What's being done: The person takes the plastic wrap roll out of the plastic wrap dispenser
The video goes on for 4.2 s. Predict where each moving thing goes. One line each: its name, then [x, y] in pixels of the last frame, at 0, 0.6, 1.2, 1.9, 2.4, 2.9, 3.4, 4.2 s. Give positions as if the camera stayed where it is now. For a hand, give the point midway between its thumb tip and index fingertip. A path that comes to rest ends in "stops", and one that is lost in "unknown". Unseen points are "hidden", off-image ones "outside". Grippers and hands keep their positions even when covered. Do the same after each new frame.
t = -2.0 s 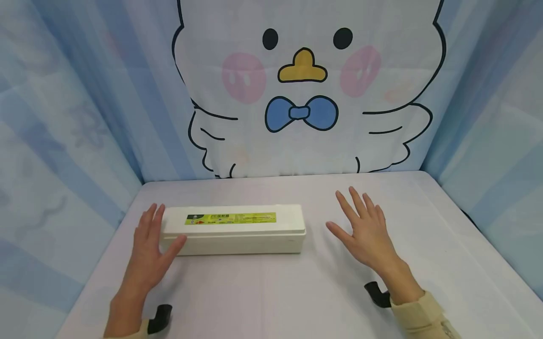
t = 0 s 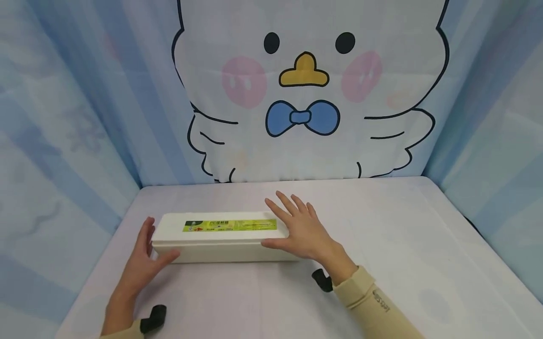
white dispenser lid with green label: [231, 226] [230, 226] [231, 226] [238, 216] [264, 207] [292, 204] [323, 206] [353, 213]
left hand: [167, 231] [172, 233] [174, 233] [179, 233] [179, 233] unknown
right hand: [266, 220] [264, 230] [264, 228] [274, 221] [300, 216] [326, 218] [355, 225] [381, 236]

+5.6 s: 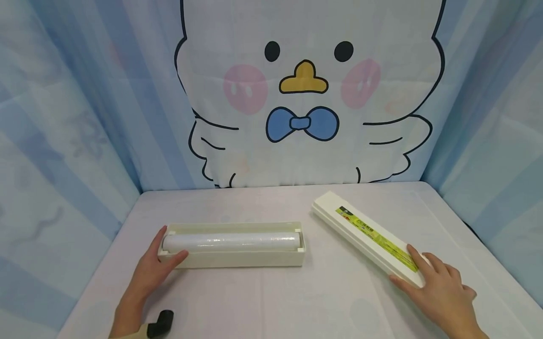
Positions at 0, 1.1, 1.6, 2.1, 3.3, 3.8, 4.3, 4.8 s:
white dispenser lid with green label: [373, 236] [373, 249] [369, 253] stops
right hand: [400, 258] [394, 282] [390, 290] [389, 291] [352, 231] [327, 222] [291, 219] [273, 225]

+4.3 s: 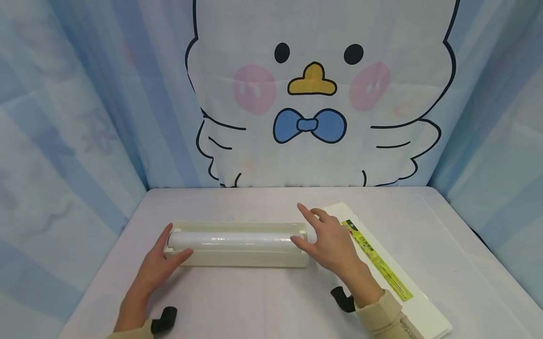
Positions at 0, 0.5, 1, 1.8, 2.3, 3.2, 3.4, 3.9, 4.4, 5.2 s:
right hand: [297, 221] [278, 226] [269, 232] [268, 239] [273, 238] [274, 239] [274, 236] [272, 230] [272, 226] [264, 235]

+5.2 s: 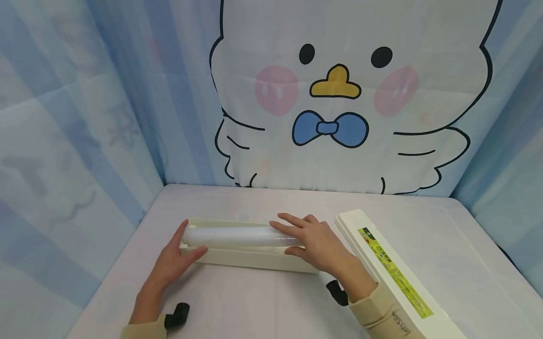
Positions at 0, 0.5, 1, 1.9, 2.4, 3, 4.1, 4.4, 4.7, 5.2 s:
plastic wrap roll: [249, 236] [250, 239] [249, 238] [250, 238] [257, 229] [270, 217] [305, 205] [314, 205] [328, 210] [340, 217]
right hand: [280, 237] [283, 242] [282, 241] [282, 241] [292, 237] [305, 230] [340, 224] [348, 226] [358, 230] [370, 238]

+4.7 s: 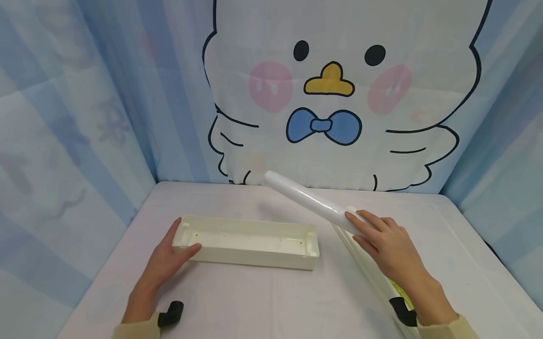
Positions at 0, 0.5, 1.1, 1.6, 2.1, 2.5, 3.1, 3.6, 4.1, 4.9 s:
plastic wrap roll: [322, 207] [334, 214] [345, 224] [350, 234] [354, 240] [358, 242] [358, 254] [347, 260] [344, 263] [344, 264]
right hand: [351, 227] [363, 235] [373, 244] [379, 253] [384, 261] [389, 265] [384, 282] [367, 299] [360, 306] [357, 307]

